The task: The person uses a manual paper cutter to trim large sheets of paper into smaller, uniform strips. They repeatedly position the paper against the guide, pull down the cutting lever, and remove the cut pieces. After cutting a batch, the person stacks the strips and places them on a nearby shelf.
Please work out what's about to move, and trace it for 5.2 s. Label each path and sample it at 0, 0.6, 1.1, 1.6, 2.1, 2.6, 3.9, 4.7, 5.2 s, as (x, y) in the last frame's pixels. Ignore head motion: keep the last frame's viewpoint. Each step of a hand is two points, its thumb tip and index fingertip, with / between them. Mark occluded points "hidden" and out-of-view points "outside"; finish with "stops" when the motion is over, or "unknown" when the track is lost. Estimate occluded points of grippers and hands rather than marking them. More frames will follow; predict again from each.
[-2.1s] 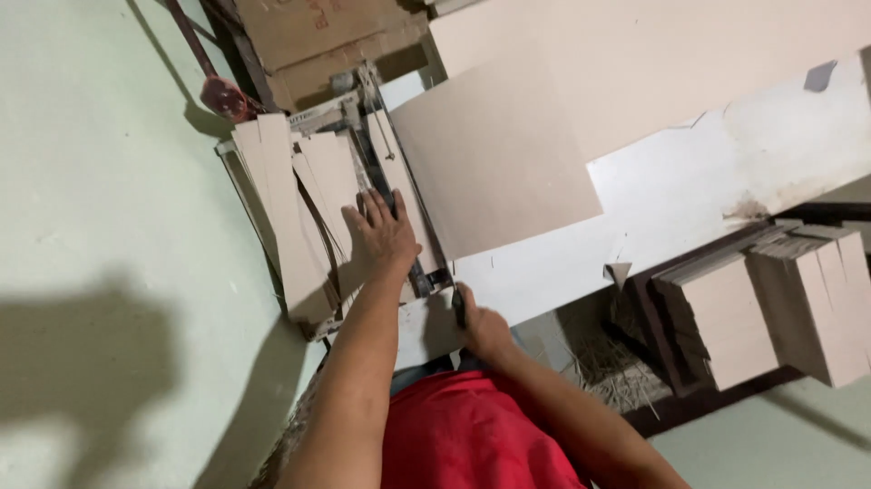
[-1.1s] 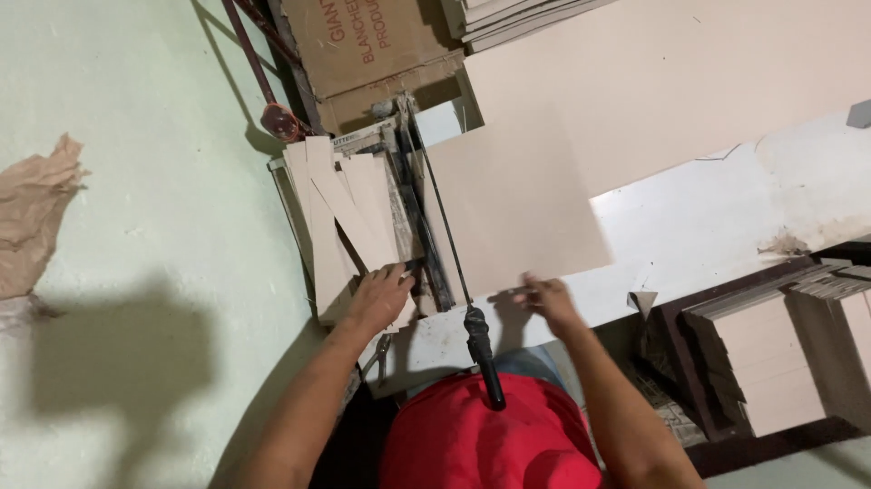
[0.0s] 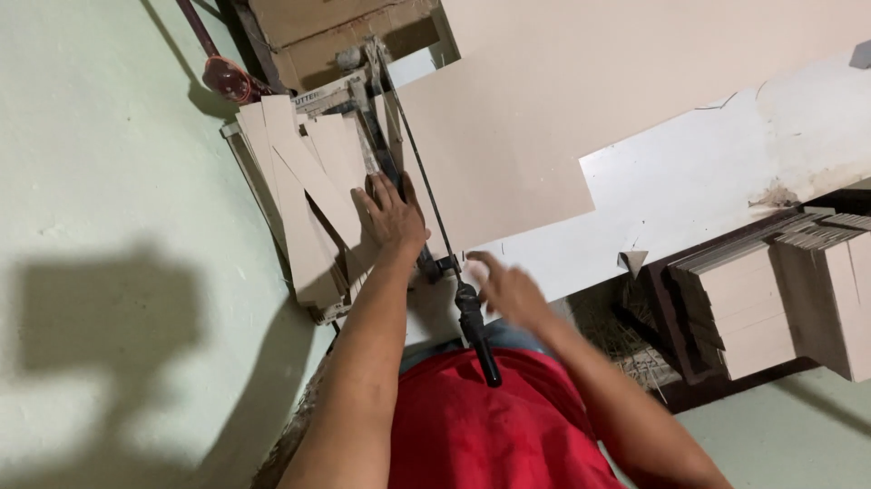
beige paperboard sheet: (487, 152) (498, 136) (498, 136) (497, 172) (465, 148) (474, 153) (487, 165) (461, 151) (467, 146)
left hand: (430, 230)/(403, 179) (432, 229)/(412, 176) (422, 267)/(417, 269) (380, 221)/(345, 186) (419, 210)/(401, 166) (425, 224)/(404, 176) (387, 261)/(384, 251) (430, 233)/(402, 195) (430, 232)/(420, 183)
right hand: (470, 273)/(474, 265) (463, 322)/(477, 271) (516, 254)/(522, 256) (547, 233)/(545, 252) (511, 222)/(503, 239) (460, 301)/(468, 267) (541, 224)/(541, 233) (451, 324)/(468, 267) (462, 334)/(476, 275)

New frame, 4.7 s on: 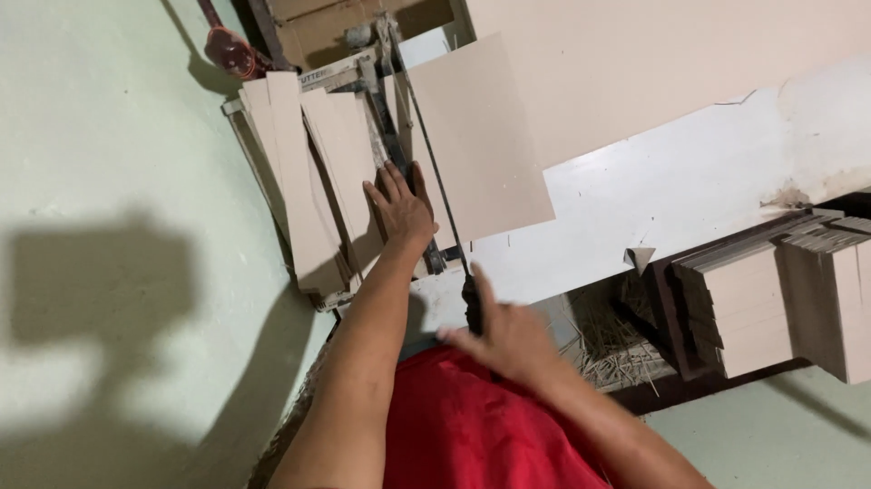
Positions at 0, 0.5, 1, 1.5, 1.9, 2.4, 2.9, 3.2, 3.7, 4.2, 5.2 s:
beige paperboard sheet: (470, 140) (476, 135) (483, 139) (466, 166) (457, 145) (463, 150) (466, 147) (466, 147) (461, 139) (450, 166) (452, 155)
left hand: (434, 223)/(407, 183) (434, 222)/(426, 172) (397, 256)/(400, 255) (429, 234)/(420, 206) (436, 226)/(411, 172) (441, 230)/(416, 167) (435, 226)/(415, 165) (451, 234)/(456, 224) (397, 263)/(394, 245) (361, 198)/(330, 154) (426, 216)/(411, 154)
right hand: (456, 319)/(475, 261) (466, 328)/(482, 269) (533, 215)/(557, 180) (528, 230)/(532, 200) (520, 222)/(522, 188) (471, 315)/(477, 269) (477, 307)/(480, 262) (473, 289)/(481, 260) (511, 205)/(518, 180) (501, 234)/(501, 197) (462, 312)/(474, 266)

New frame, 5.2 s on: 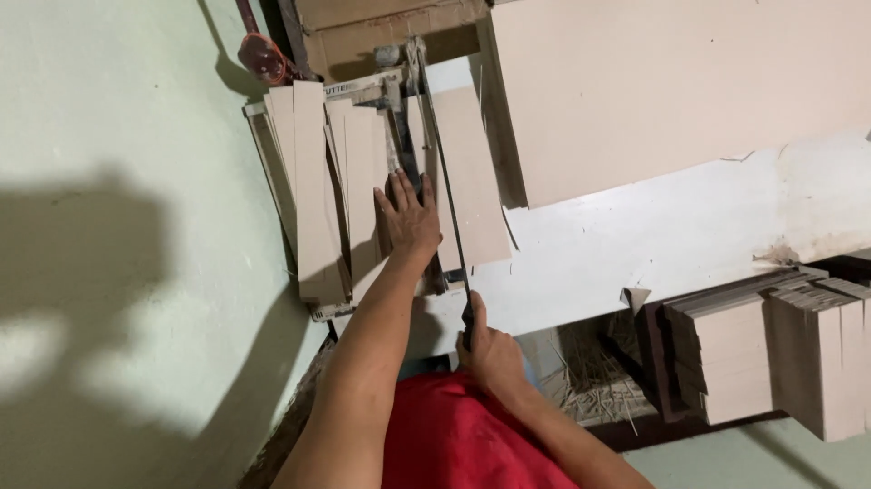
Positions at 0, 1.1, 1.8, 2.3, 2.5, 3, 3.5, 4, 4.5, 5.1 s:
paper cutter lever with black handle: (461, 265) (466, 281) (466, 281) (466, 281) (466, 281) (466, 281) (461, 264) (464, 285) stops
beige paperboard sheet: (463, 179) (469, 176) (469, 173) (471, 199) (449, 197) (442, 172) (448, 179) (463, 175) (452, 173) (434, 174)
single beige paperboard strip: hidden (413, 218) (342, 207) (357, 191) hidden hidden hidden hidden hidden hidden
single beige paperboard strip: hidden hidden hidden hidden hidden hidden hidden (425, 176) (337, 201) (333, 196)
left hand: (432, 237)/(424, 175) (435, 284)/(425, 294) (389, 262)/(378, 234) (376, 238)/(369, 197) (394, 239)/(384, 197) (438, 242)/(418, 203) (437, 238)/(424, 187) (470, 245)/(463, 240) (389, 282)/(389, 272) (420, 257)/(419, 251)
right hand: (460, 336)/(476, 291) (453, 239)/(457, 221) (471, 251)/(511, 215) (497, 254)/(499, 241) (481, 247)/(483, 227) (481, 234)/(480, 211) (467, 330)/(474, 288) (475, 301)/(476, 283) (481, 246)/(488, 237) (461, 238)/(456, 229)

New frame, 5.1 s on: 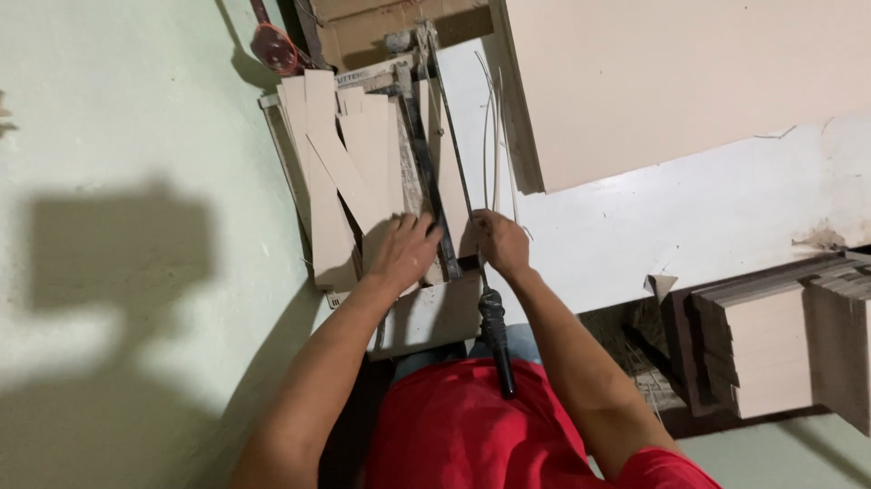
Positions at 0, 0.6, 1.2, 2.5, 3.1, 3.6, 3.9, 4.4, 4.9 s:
beige paperboard sheet: (450, 163) (445, 157) (438, 156) (391, 268) hidden hidden hidden hidden hidden
bunch of thin paper trimmings: (495, 143) (495, 143) (495, 143) (495, 143) (495, 143) (472, 150) (480, 165) (495, 195) (638, 381)
left hand: (437, 247)/(436, 241) (457, 231)/(442, 170) (455, 235)/(442, 173) (397, 276)/(403, 276) (366, 261)/(333, 233) (437, 436)/(437, 425) (418, 410)/(400, 387) (401, 464)/(389, 446) (408, 407)/(397, 388)
right hand: (479, 228)/(474, 219) (483, 225)/(471, 200) (482, 329)/(496, 282) (510, 344)/(515, 297) (510, 246)/(522, 237) (508, 218)/(505, 183) (503, 229)/(513, 201) (531, 254)/(531, 231) (653, 442)/(657, 431)

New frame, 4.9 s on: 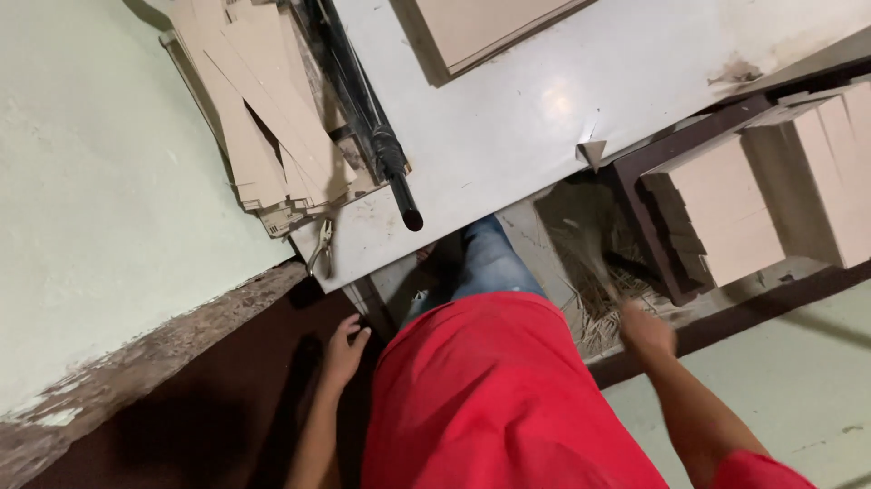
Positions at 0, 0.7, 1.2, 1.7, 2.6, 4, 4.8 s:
stack of beige paperboard strips: (261, 109) (261, 109) (270, 112) (290, 109) (295, 103) (286, 106) (265, 94)
left hand: (366, 328)/(356, 316) (368, 286)/(355, 280) (299, 145)/(271, 151) (272, 89)/(247, 101) (254, 81)/(259, 86) (237, 84)/(248, 93) (80, 44)/(134, 69)
right hand: (626, 321)/(630, 312) (483, 129)/(486, 105) (293, 86)/(287, 72) (291, 97)/(314, 106) (210, 67)/(274, 75) (233, 85)/(288, 92) (140, 15)/(221, 39)

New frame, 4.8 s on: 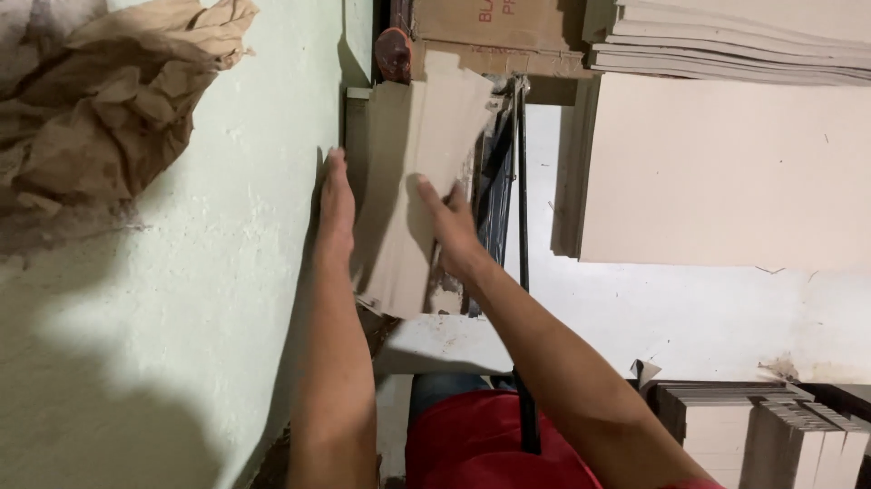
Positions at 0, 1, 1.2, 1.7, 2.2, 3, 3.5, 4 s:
stack of beige paperboard strips: (415, 187) (396, 185) (396, 184) (393, 188) (391, 187) (410, 204) (404, 217) (401, 235)
left hand: (332, 150)/(343, 155) (396, 170)/(359, 172) (394, 172)/(359, 176) (388, 174)/(359, 175) (387, 171)/(360, 176) (401, 195)/(380, 208) (383, 201)/(376, 215) (374, 210)/(372, 222)
right hand: (412, 173)/(440, 179) (410, 170)/(419, 195) (412, 171)/(415, 198) (412, 193)/(421, 207) (403, 198)/(413, 198) (423, 202)/(438, 219) (419, 211)/(444, 223) (412, 222)/(434, 236)

